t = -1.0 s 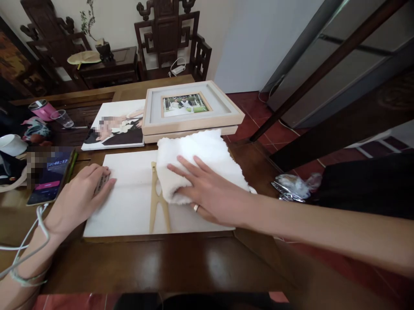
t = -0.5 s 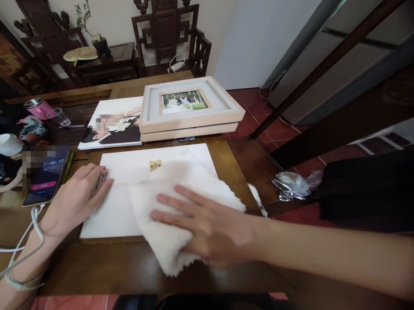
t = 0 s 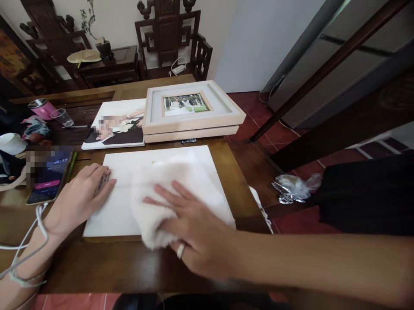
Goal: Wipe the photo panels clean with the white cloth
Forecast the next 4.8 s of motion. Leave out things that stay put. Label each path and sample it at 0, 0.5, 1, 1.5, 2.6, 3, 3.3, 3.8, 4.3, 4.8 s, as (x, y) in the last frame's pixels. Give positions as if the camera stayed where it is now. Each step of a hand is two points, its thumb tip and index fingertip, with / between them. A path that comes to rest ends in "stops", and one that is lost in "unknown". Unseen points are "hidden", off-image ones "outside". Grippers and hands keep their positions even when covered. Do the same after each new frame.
white cloth: (177, 196) (168, 173) (156, 231) (161, 169) (161, 215) (165, 179) (164, 184) (165, 176) (163, 210) (164, 175)
right hand: (172, 239)/(151, 233) (169, 210)/(146, 202) (155, 285)/(157, 280) (158, 205)/(141, 197) (152, 267)/(153, 257) (159, 220)/(147, 211) (157, 233)/(149, 222) (159, 217)/(149, 210) (144, 255)/(143, 242) (160, 218)/(149, 206)

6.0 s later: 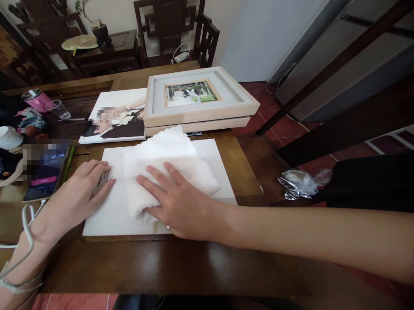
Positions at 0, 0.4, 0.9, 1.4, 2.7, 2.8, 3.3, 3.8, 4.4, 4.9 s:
white cloth: (168, 172) (169, 184) (169, 192) (173, 175) (185, 179) (184, 169) (187, 214) (189, 202) (190, 222) (187, 196)
right hand: (160, 218)/(149, 206) (156, 228)/(148, 220) (152, 243)/(153, 233) (161, 216)/(158, 216) (175, 217)/(161, 210) (176, 208)/(160, 201) (160, 259)/(174, 246) (158, 242)/(174, 232) (159, 276)/(169, 239) (159, 235)/(171, 221)

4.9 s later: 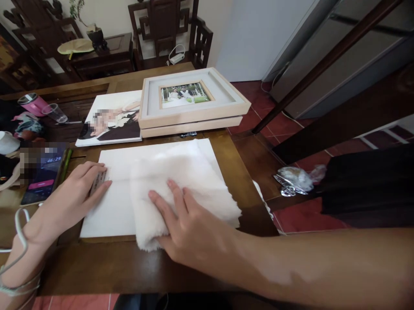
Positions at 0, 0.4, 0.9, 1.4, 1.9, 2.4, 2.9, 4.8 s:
white cloth: (181, 195) (181, 198) (180, 192) (180, 188) (180, 188) (179, 190) (176, 172) (149, 152)
right hand: (154, 233)/(166, 219) (154, 237)/(167, 225) (155, 230)/(159, 215) (152, 227)/(159, 212) (155, 229)/(158, 212) (154, 231)/(159, 215) (161, 205)/(154, 200) (132, 179)/(122, 179)

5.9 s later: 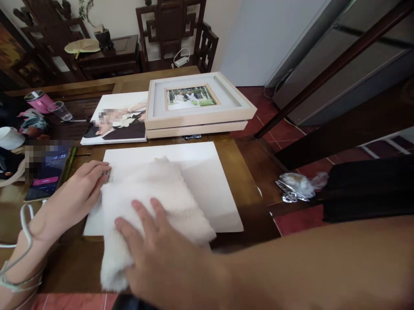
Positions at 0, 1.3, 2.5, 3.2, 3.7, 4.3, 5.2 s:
white cloth: (152, 217) (147, 155) (216, 216) (228, 213) (227, 164) (218, 155) (210, 167)
left hand: (108, 178)/(114, 171) (106, 178)/(109, 170) (118, 183)/(117, 165) stops
right hand: (125, 264)/(124, 241) (143, 178)/(133, 184) (215, 259)/(207, 256) (239, 254)/(208, 237) (227, 197)/(214, 202) (223, 186)/(208, 190) (204, 205)/(188, 205)

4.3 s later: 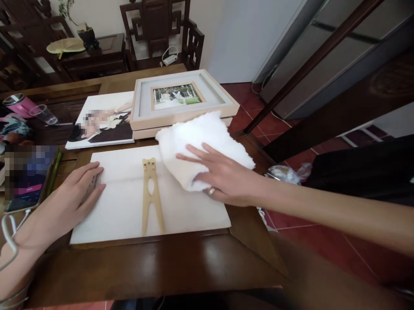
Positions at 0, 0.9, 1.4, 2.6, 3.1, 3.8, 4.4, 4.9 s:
white cloth: (202, 153) (195, 166) (179, 219) (181, 170) (162, 182) (154, 167) (155, 184) (151, 227)
right hand: (208, 184)/(194, 189) (191, 204)/(175, 205) (188, 257)/(167, 244) (182, 211)/(174, 211) (165, 222)/(154, 218) (158, 208)/(143, 201) (157, 226)/(144, 219) (139, 285)/(149, 270)

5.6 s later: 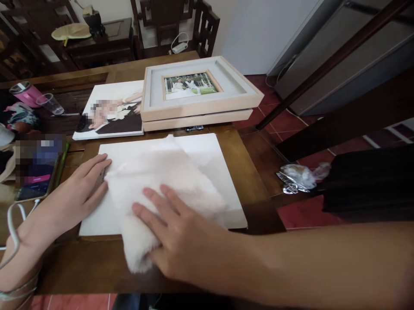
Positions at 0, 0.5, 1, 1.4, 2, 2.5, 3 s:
white cloth: (162, 199) (166, 158) (164, 208) (166, 170) (168, 160) (169, 161) (170, 175)
right hand: (147, 245)/(154, 237) (166, 199)/(157, 193) (146, 251)/(148, 236) (156, 210)/(156, 206) (165, 200)/(161, 196) (171, 200)/(162, 195) (169, 215)/(162, 209)

